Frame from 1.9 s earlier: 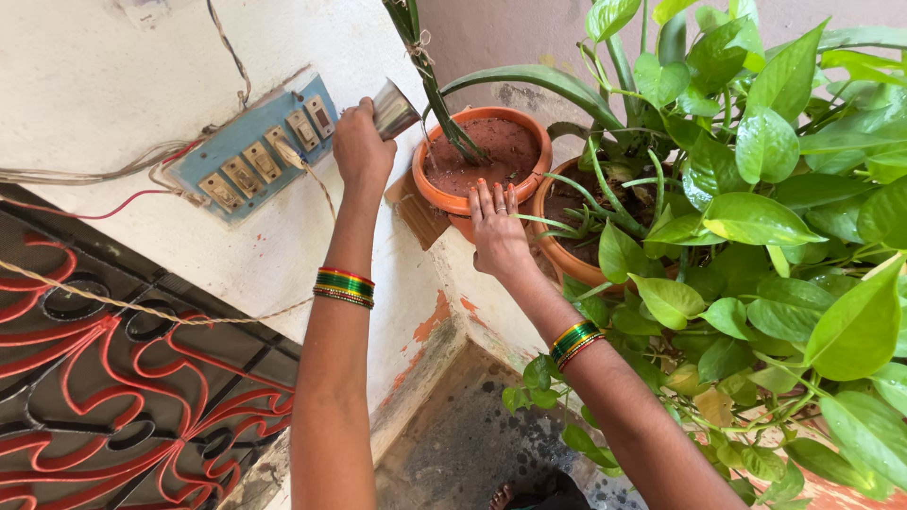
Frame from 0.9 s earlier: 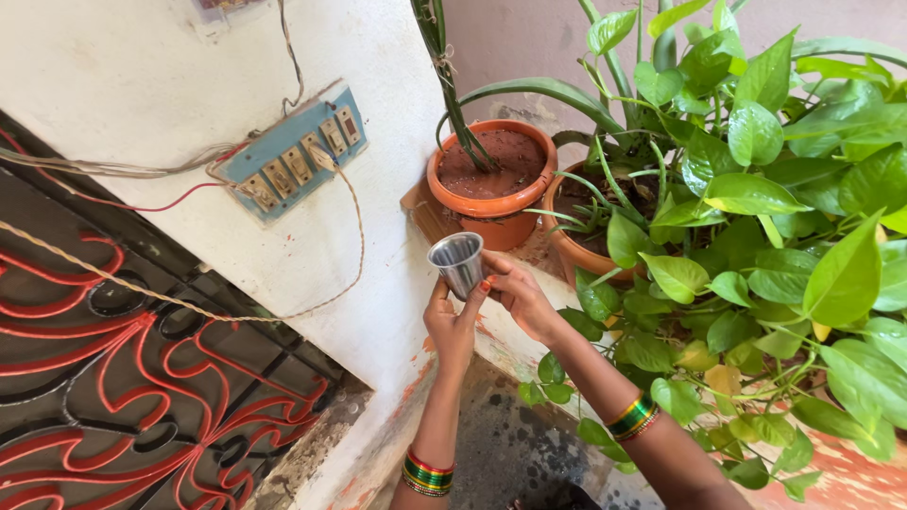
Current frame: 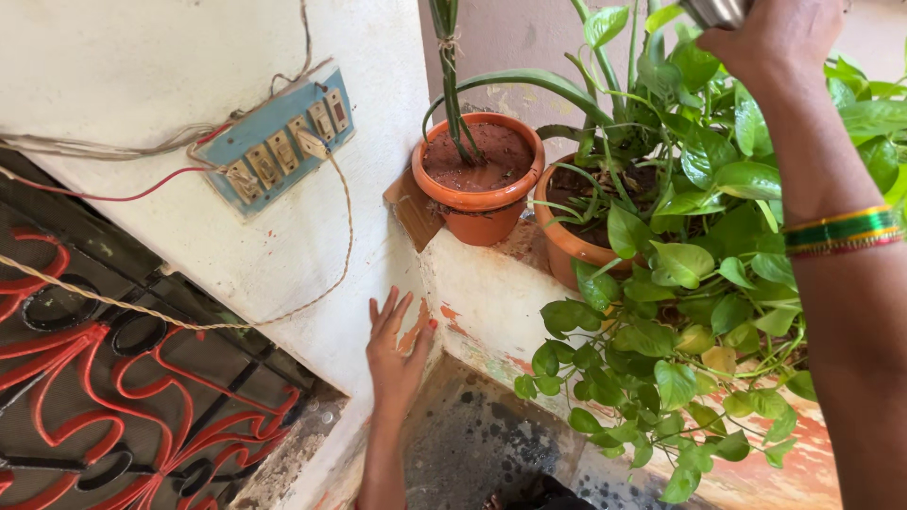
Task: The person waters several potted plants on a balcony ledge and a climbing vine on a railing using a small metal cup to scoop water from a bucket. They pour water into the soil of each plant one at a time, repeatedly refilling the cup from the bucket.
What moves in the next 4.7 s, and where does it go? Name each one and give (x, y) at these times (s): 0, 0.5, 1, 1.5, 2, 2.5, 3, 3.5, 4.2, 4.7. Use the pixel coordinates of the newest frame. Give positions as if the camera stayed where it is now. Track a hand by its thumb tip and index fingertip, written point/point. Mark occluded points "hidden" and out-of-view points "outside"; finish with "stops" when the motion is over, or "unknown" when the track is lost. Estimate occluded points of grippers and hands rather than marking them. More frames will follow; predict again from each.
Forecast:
small steel cup: (716, 10) (718, 1) outside (781, 17) (630, 250) (630, 215) (711, 83) outside outside (821, 21)
left hand: (431, 326)/(411, 295) (397, 343)/(378, 318) (406, 338)/(389, 312) (461, 328)/(448, 299) (619, 311)/(587, 237) (640, 261)/(611, 199) (715, 125)/(691, 46) (767, 27)/outside (770, 10)/outside (764, 29)/outside
right hand: (709, 38)/(754, 6) (735, 26)/outside outside (781, 30)/(792, 2) (629, 299)/(627, 228) (759, 205)/(759, 175) (752, 164)/(748, 136) (761, 190)/(766, 152) stops

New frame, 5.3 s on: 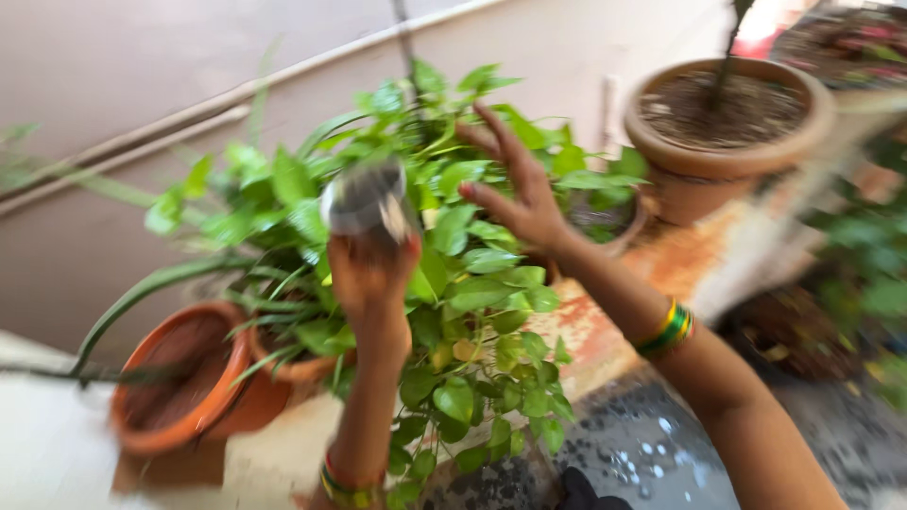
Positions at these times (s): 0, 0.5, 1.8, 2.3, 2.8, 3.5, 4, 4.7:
small steel cup: (368, 205) (652, 414) outside outside outside outside outside outside
left hand: (411, 250)/(353, 209) (650, 449)/(607, 383) outside outside outside outside outside outside
right hand: (465, 193)/(484, 107) (643, 460)/(663, 391) outside outside outside outside outside outside

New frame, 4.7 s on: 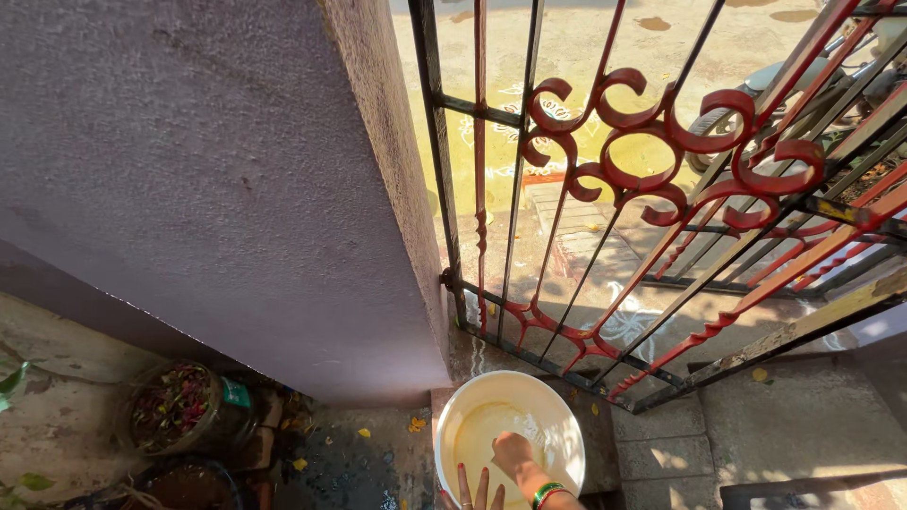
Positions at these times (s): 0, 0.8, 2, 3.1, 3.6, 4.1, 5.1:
small steel cup: (523, 431) (528, 441) (497, 431) hidden hidden hidden outside
left hand: (523, 484)/(513, 458) outside/(534, 502) outside unknown
right hand: (495, 446)/(494, 442) (529, 463)/(531, 446) (509, 465)/(514, 436) unknown

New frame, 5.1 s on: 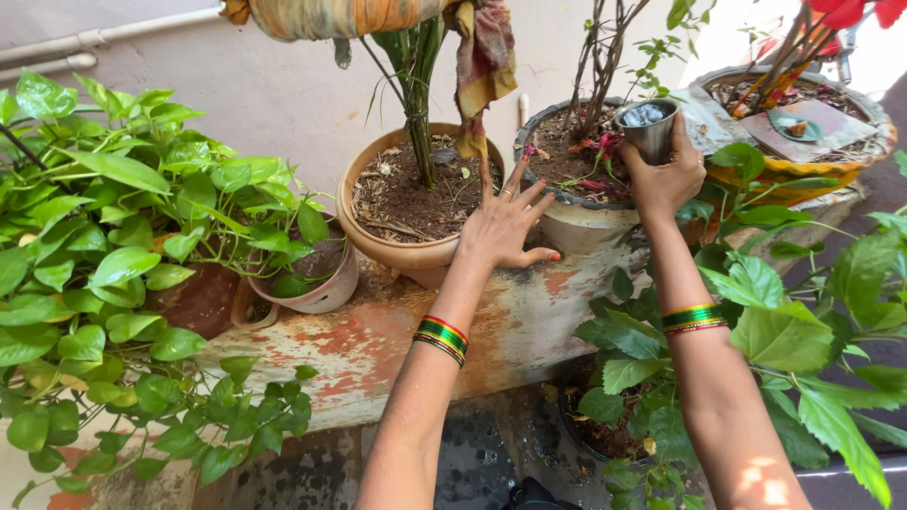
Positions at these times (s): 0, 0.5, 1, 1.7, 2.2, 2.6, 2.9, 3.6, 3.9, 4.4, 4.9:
small steel cup: (648, 129) (642, 129) (641, 135) (648, 134) (633, 136) (615, 150) (618, 149) (610, 148) (622, 134) (636, 120) (656, 124)
left hand: (559, 260)/(550, 192) (563, 258)/(552, 184) (563, 258)/(552, 185) (571, 256)/(558, 185) (568, 254)/(554, 181) (561, 254)/(552, 181) (561, 252)/(553, 181) (560, 230)/(558, 169) (560, 237)/(557, 174) stops
right hand: (626, 145)/(680, 111) (621, 147)/(671, 113) (622, 149)/(669, 115) (627, 150)/(676, 124) (614, 146)/(666, 125) (592, 161)/(637, 139) (598, 157)/(637, 134) (586, 148)/(638, 140) (594, 147)/(653, 123) (606, 121)/(657, 102) (627, 146)/(686, 116)

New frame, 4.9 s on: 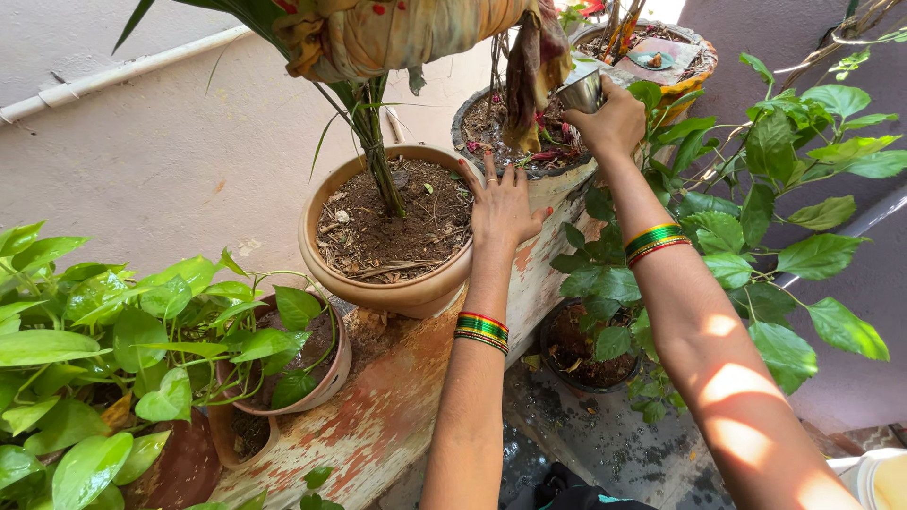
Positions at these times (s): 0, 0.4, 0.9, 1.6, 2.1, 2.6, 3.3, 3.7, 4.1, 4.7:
small steel cup: (581, 89) (599, 96) (598, 185) (684, 426) outside outside hidden hidden hidden hidden
left hand: (543, 215)/(517, 165) (544, 213)/(519, 166) (565, 205)/(531, 162) (685, 477)/(664, 409) outside outside unknown
right hand: (564, 115)/(602, 75) (581, 114)/(609, 87) (578, 211)/(604, 178) (687, 487)/(733, 428) outside outside unknown

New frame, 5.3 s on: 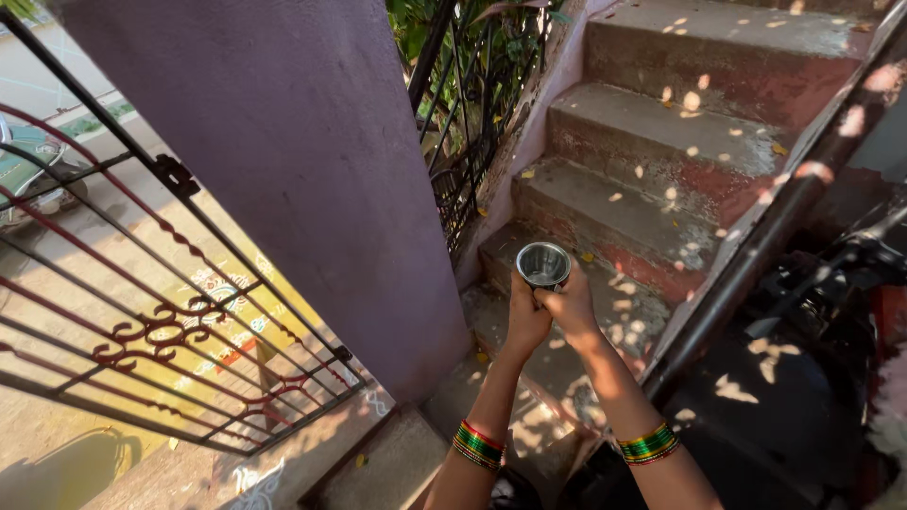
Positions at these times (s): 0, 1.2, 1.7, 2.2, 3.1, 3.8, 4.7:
small steel cup: (543, 266) (569, 54) (533, 1) outside outside outside outside
left hand: (550, 295)/(532, 253) (531, 75)/(530, 47) (504, 55)/(495, 23) (528, 59)/(515, 9) (537, 57)/(534, 7) (517, 33)/(523, 2) (481, 36)/(488, 7)
right hand: (535, 290)/(542, 255) (556, 71)/(571, 50) (523, 15)/outside outside outside outside outside

